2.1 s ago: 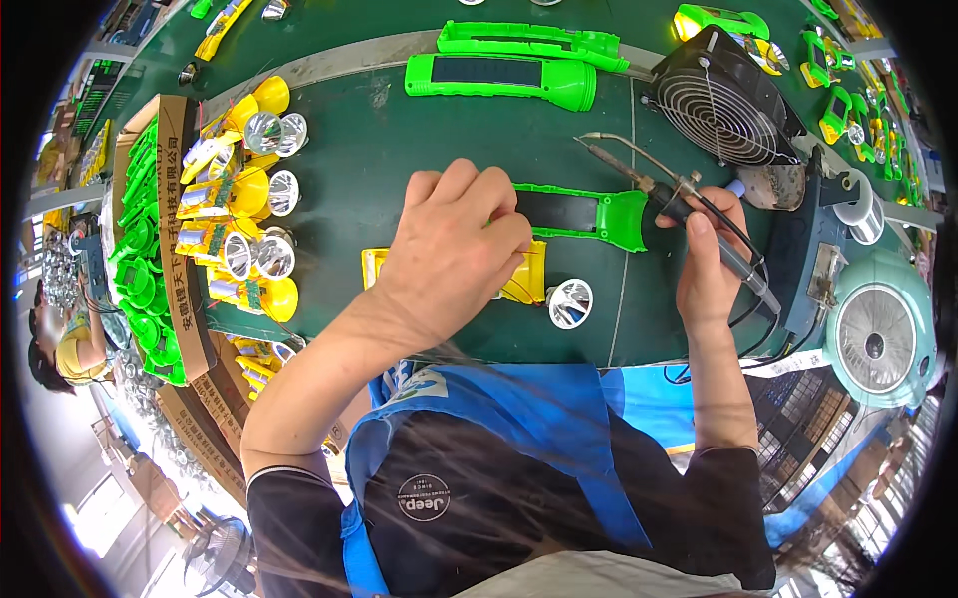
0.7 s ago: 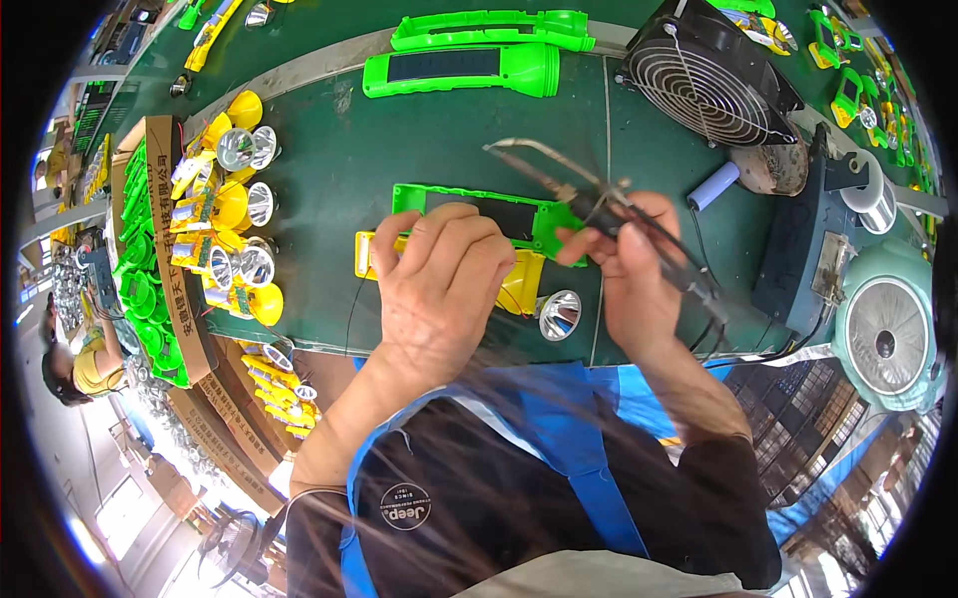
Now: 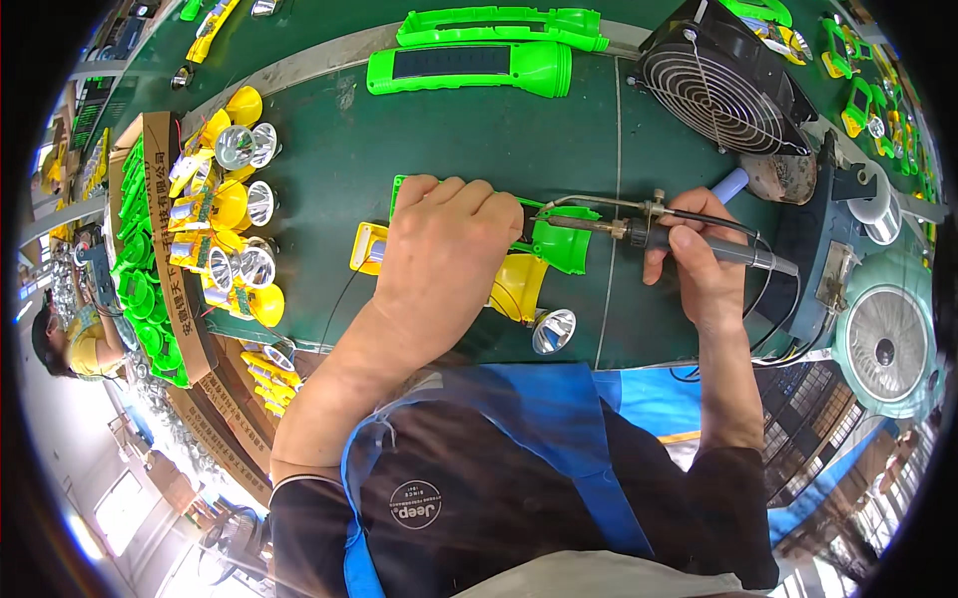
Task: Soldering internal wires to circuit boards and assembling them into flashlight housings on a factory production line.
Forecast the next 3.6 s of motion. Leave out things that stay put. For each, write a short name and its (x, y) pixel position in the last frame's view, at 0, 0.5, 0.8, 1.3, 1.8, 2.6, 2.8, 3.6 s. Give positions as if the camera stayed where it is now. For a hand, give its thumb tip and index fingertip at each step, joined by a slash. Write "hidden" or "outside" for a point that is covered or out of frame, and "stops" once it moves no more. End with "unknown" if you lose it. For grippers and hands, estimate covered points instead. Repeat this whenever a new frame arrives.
soldering iron: (659, 238) (652, 239) (650, 243) (645, 243) (662, 257) (679, 243) (665, 255) (610, 272)
green flashlight housing half: (501, 224) (499, 224) (499, 224) (503, 222) (505, 218) (485, 212) stops
left hand: (504, 230)/(502, 230) (504, 229)/(502, 232) (503, 228)/(501, 231) (505, 223)/(503, 228) (510, 220)/(504, 225) (372, 308)/(362, 296) (409, 286)/(408, 281) (449, 291)/(449, 290)
right hand: (674, 225)/(663, 218) (648, 224)/(650, 219) (647, 238)/(650, 227) (635, 279)/(653, 232) (672, 277)/(674, 239) (699, 270)/(694, 232) (688, 276)/(676, 239) (609, 260)/(605, 244)

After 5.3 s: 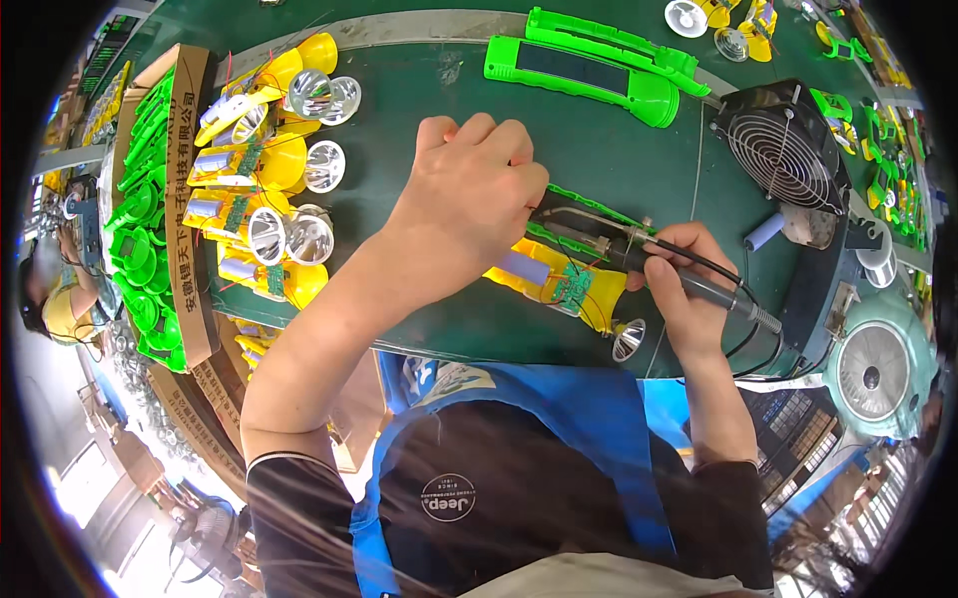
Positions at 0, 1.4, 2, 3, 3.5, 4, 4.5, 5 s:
soldering iron: (653, 262) (725, 180) (722, 227) (702, 249) (645, 189) (833, 441) (687, 287) (676, 296)
green flashlight housing half: (569, 221) (575, 218) (443, 179) outside stops
yellow flashlight half with circuit board: (546, 280) (546, 280) (488, 222) (606, 57) outside stops
green flashlight housing half: (584, 75) (584, 75) (631, 203) (652, 240) (591, 174) (608, 174) stops
yellow flashlight half with circuit board: (714, 9) (714, 9) (714, 9) (721, 6) (462, 255) (574, 233) stops
left hand: (513, 202)/(515, 203) (529, 195)/(542, 171) (407, 267)/(371, 219) (750, 33)/(743, 7) (461, 329)/(451, 214) (555, 242)/(588, 218) (568, 240)/(577, 235) (563, 241)/(570, 236)
right hand: (644, 260)/(650, 245) (687, 171)/(721, 141) (686, 240)/(717, 223) (684, 267)/(703, 254) (623, 211)/(640, 192) (813, 456)/(840, 451) (694, 295)/(697, 280) (678, 303)/(685, 289)

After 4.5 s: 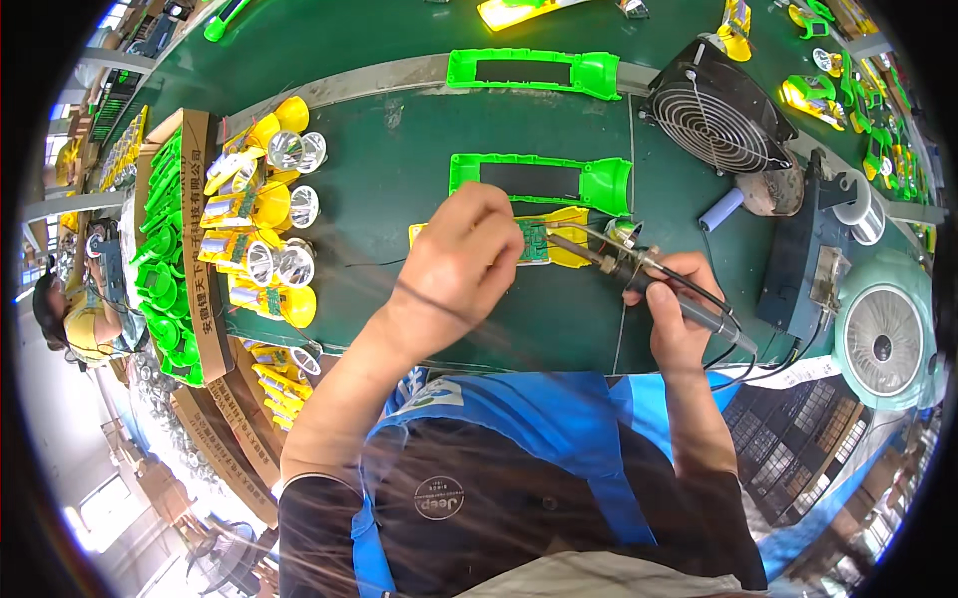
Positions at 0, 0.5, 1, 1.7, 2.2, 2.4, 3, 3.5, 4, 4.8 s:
soldering iron: (641, 278) (630, 289) (644, 282) (654, 234) (654, 207) (617, 179) (613, 237) (611, 237) (635, 225) (649, 232)
green flashlight housing half: (540, 181) (540, 181) (540, 181) (540, 181) (540, 181) (537, 181) (552, 218) (556, 211) stops
yellow flashlight half with circuit board: (512, 239) (507, 240) (507, 240) (507, 240) (434, 264) (441, 263) stops
left hand: (508, 247)/(511, 241) (505, 249)/(506, 242) (505, 247)/(506, 240) (503, 258)/(504, 246) (508, 246)/(514, 235) (541, 254)/(545, 246) (493, 212)/(506, 214) (479, 239)/(485, 236) (494, 205)/(499, 205) (494, 211)/(493, 210)
right hand: (647, 284)/(652, 270) (632, 295)/(639, 281) (646, 292)/(654, 276) (653, 253)/(670, 217) (647, 234)/(665, 193) (589, 187)/(603, 148) (593, 248)/(607, 217) (598, 246)/(600, 216) (637, 211)/(633, 210) (657, 225)/(655, 214)

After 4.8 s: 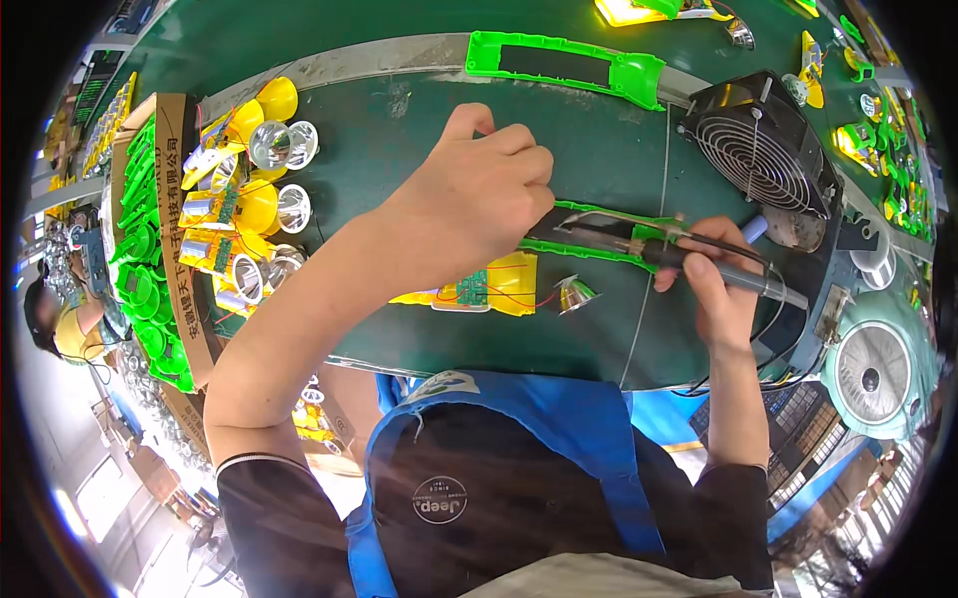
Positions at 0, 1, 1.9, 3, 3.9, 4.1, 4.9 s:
soldering iron: (674, 259) (731, 274) (691, 268) (652, 304) (692, 308) (665, 305) (643, 317)
green flashlight housing half: (591, 232) (591, 232) (550, 243) (540, 239) stops
left hand: (509, 217)/(509, 217) (498, 259)/(499, 244) (541, 250)/(546, 250) (538, 259)/(543, 257) (476, 311)/(495, 302) (498, 305)/(503, 308) (500, 299)/(502, 302)
right hand: (686, 256)/(680, 236) (739, 283)/(735, 250) (695, 262)/(688, 250) (636, 318)/(658, 276) (703, 312)/(701, 283) (680, 299)/(668, 283) (638, 311)/(639, 292)

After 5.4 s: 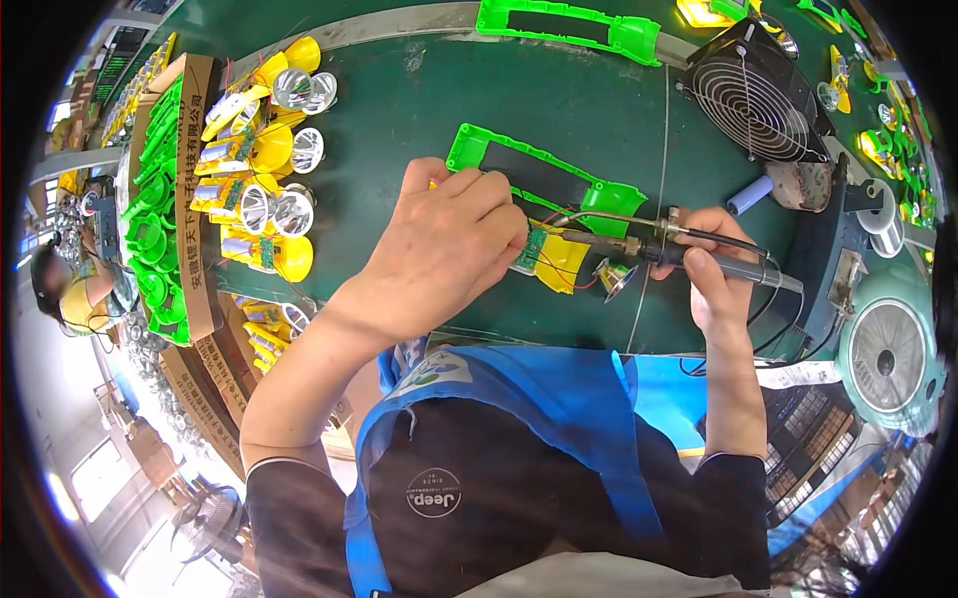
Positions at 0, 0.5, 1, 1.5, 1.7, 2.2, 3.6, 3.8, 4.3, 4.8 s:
soldering iron: (674, 256) (678, 159) (661, 161) (624, 212) (621, 213) (647, 172) (648, 295) stops
green flashlight housing half: (545, 176) (542, 185) (382, 19) outside outside stops
yellow flashlight half with circuit board: (510, 244) (510, 244) (395, 61) outside outside stops
green flashlight housing half: (567, 25) (567, 25) (580, 103) (613, 174) (613, 174) (608, 134) (572, 150) stops
yellow flashlight half with circuit board: hidden outside outside outside outside (428, 134) (519, 224) stops
left hand: (506, 246)/(504, 244) (503, 165)/(514, 139) (379, 102)/(334, 45) outside outside (433, 221)/(417, 92) (513, 235)/(514, 230) stops
right hand: (684, 251)/(678, 228) (646, 156)/(661, 118) (632, 148)/(641, 116) (611, 248)/(622, 210) (618, 252)/(621, 209) (618, 183)/(631, 149) (648, 299)/(660, 284) (642, 294)/(655, 283) (653, 307)/(667, 289) (641, 303)/(657, 288)

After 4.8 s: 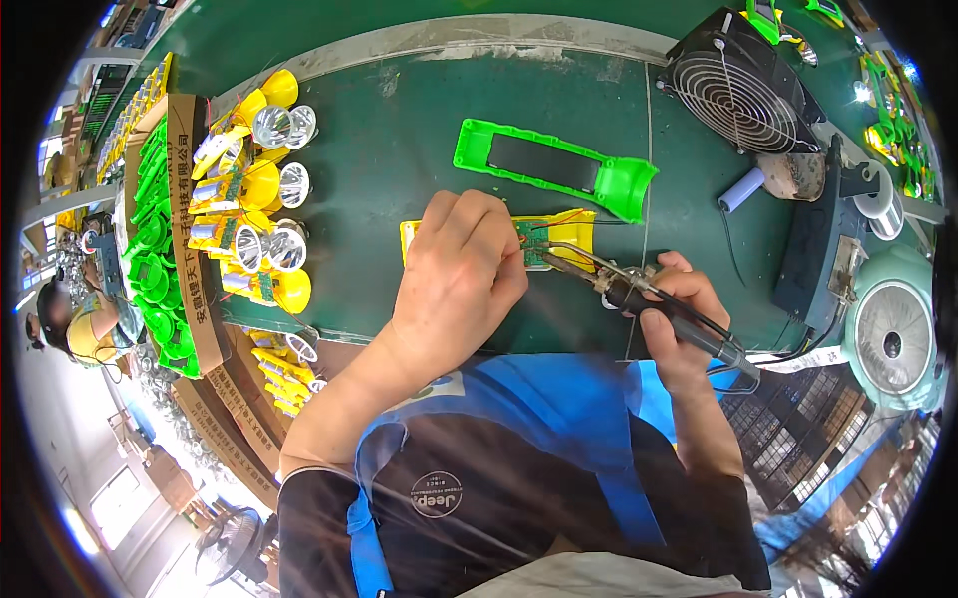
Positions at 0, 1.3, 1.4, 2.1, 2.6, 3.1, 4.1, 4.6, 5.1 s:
soldering iron: (641, 299) (677, 280) (684, 265) (631, 171) (645, 221) (656, 218) (670, 226) (690, 235) (689, 172)
green flashlight housing half: (554, 164) (554, 164) (554, 164) (557, 148) (576, 203) (570, 206) (581, 203) stops
yellow flashlight half with circuit board: (506, 242) (506, 242) (506, 242) (465, 264) (477, 256) stops
left hand: (500, 252)/(503, 247) (498, 250)/(502, 244) (501, 252)/(502, 244) (569, 256)/(580, 248) (470, 189)/(470, 187) (496, 201)/(505, 197) (495, 197)/(500, 198) (495, 191)/(496, 194) (527, 243)/(538, 232)
right hand: (635, 311)/(651, 294) (677, 304)/(694, 268) (680, 290)/(702, 251) (599, 168)/(612, 133) (624, 242)/(648, 207) (649, 205)/(646, 202) (686, 228)/(679, 212) (700, 238)/(696, 220) (696, 174)/(692, 150)

